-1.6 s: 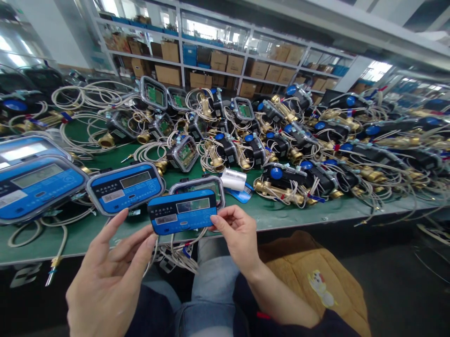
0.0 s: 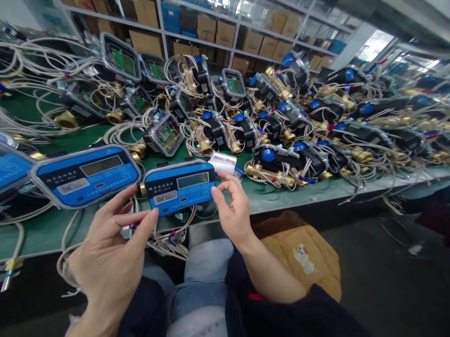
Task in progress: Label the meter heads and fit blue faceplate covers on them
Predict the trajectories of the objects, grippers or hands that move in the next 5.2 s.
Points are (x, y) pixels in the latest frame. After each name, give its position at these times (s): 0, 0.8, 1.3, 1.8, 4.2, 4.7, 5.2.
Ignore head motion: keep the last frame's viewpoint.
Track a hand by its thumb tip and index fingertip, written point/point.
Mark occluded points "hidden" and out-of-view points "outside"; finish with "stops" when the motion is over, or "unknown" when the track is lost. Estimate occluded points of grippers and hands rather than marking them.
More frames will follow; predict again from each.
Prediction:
right hand: (214, 188)/(215, 194) (207, 189)/(209, 196) (207, 189)/(209, 196) (206, 188)/(208, 195) (207, 186)/(210, 194) (198, 187)/(202, 178) (194, 187)/(201, 175)

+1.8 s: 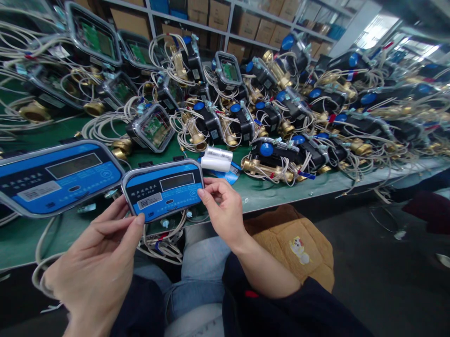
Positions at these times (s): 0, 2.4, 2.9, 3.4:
right hand: (199, 189)/(201, 196) (200, 185)/(204, 194) (189, 186)/(195, 176) (186, 187)/(193, 173)

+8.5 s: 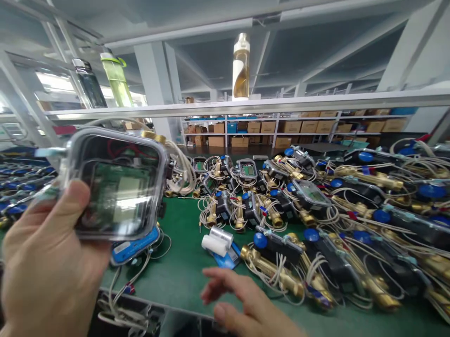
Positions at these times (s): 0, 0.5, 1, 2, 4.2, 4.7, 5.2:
water meter with cables: hidden outside (162, 287) (158, 279) hidden (165, 261) (165, 261)
roll of white barcode labels: (218, 242) (218, 242) (218, 242) (218, 242) (218, 242) (213, 242) (226, 295)
right hand: (206, 307)/(196, 265) (142, 315)/(147, 307) (179, 253)/(175, 253) (157, 258)/(167, 228) unknown

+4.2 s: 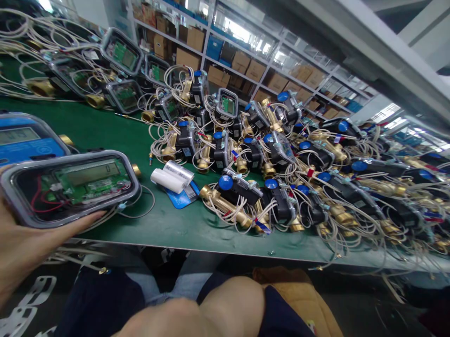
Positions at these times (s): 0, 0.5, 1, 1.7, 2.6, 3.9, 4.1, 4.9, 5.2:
roll of white barcode labels: (172, 177) (170, 178) (181, 235) (167, 245) (170, 253) (245, 170) stops
small white barcode sticker: hidden hidden (168, 222) (164, 220) (167, 221) (294, 151) (170, 218) (136, 219) (120, 204)
blue faceplate cover: (184, 195) (184, 195) (184, 195) (184, 195) (184, 195) (184, 195) (184, 195) (172, 185) (172, 181)

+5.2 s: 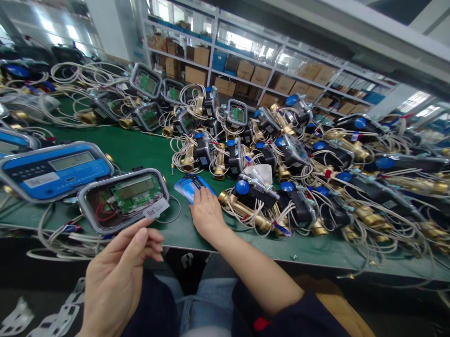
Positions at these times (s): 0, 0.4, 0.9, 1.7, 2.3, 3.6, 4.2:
small white barcode sticker: (156, 209) (150, 211) (145, 209) (195, 222) (194, 209) (192, 198) (185, 203)
blue faceplate cover: (191, 188) (193, 187) (187, 191) (185, 253) (185, 254) (152, 262) (145, 267)
white faceplate backing sheet: hidden hidden hidden (179, 249) (184, 250) (181, 255) (174, 258)
left hand: (149, 227)/(150, 220) (147, 232)/(144, 222) (142, 231)/(137, 220) (208, 283)/(187, 236) (206, 272)/(192, 220) (203, 274)/(192, 214) (200, 275)/(188, 216)
right hand: (190, 205)/(197, 189) (194, 200)/(194, 198) (198, 192)/(194, 192) (210, 254)/(165, 236) (211, 250)/(157, 259) (194, 241)/(153, 255) (198, 247)/(142, 259)

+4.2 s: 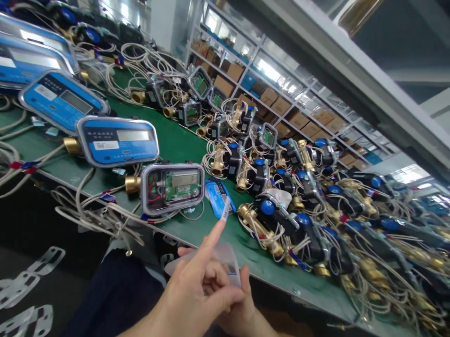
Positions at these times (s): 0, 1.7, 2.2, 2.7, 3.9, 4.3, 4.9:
small white barcode sticker: (226, 209) (244, 212) (219, 206) (170, 222) (187, 186) (194, 189) (219, 234)
blue faceplate cover: (207, 264) (240, 254) (248, 267) (254, 247) (222, 246) (243, 233) (242, 235)
white faceplate backing sheet: (207, 260) (234, 246) (236, 284) (210, 272) hidden hidden hidden
left hand: (236, 286)/(225, 222) (240, 278)/(244, 225) (226, 267)/(205, 214) (204, 312)/(167, 232) (195, 253)/(175, 192) (204, 248)/(181, 196) (183, 255)/(196, 232)

